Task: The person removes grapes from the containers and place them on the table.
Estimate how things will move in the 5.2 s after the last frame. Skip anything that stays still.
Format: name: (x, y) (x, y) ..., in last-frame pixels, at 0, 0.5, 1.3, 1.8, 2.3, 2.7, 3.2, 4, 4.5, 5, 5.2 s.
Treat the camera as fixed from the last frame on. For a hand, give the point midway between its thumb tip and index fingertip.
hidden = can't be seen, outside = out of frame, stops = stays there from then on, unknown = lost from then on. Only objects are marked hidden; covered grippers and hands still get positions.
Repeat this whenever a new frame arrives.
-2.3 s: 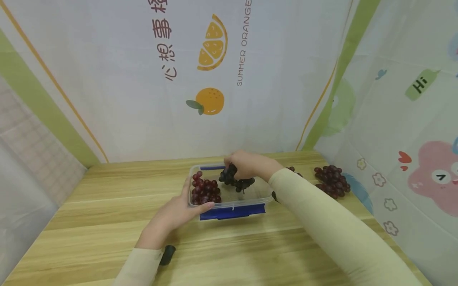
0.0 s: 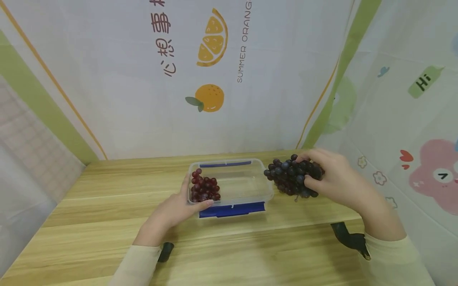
black grape bunch: (295, 175) (315, 201) (311, 216) (305, 215) (300, 213) (300, 220) (299, 219) (296, 219) (298, 221) (298, 217) (298, 217)
right hand: (297, 170) (314, 195) (308, 215) (293, 210) (290, 218) (294, 230) (292, 217) (281, 211) (284, 208) (274, 186) (269, 187)

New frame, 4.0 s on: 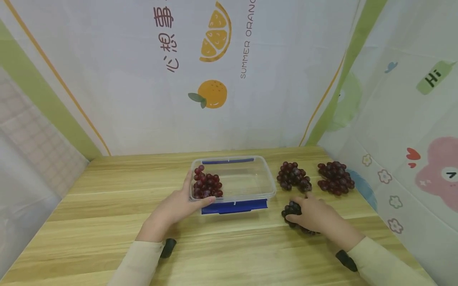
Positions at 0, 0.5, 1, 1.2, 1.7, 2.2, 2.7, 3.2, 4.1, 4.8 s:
right hand: (284, 209) (286, 206) (277, 183) (272, 184) (256, 177) (232, 170) (207, 173) (196, 185) (196, 194) (197, 197)

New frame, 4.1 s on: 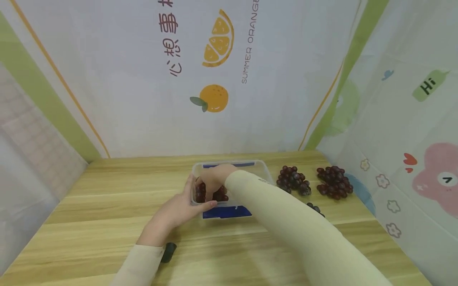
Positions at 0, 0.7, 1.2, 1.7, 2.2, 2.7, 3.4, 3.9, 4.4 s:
red grape bunch: (210, 191) (211, 192) (212, 193) (213, 193) (214, 189) (222, 175) (237, 167) (256, 171) (278, 167)
right hand: (197, 197) (198, 199) (200, 200) (203, 203) (201, 190) (211, 176) (226, 170) (246, 172) (267, 166)

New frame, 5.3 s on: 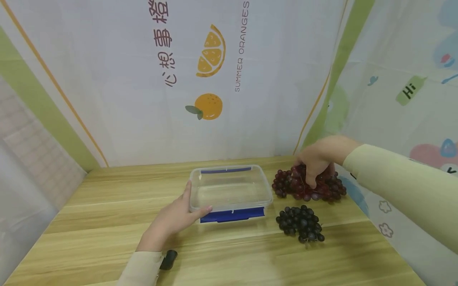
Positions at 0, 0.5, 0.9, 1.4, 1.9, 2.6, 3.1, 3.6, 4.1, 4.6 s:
red grape bunch: (311, 181) (331, 187) (340, 198) (351, 214) (352, 223) (343, 221) (343, 221) (348, 223) (353, 226) (353, 225)
right hand: (298, 176) (318, 180) (330, 191) (341, 208) (341, 217) (329, 212) (326, 221) unknown

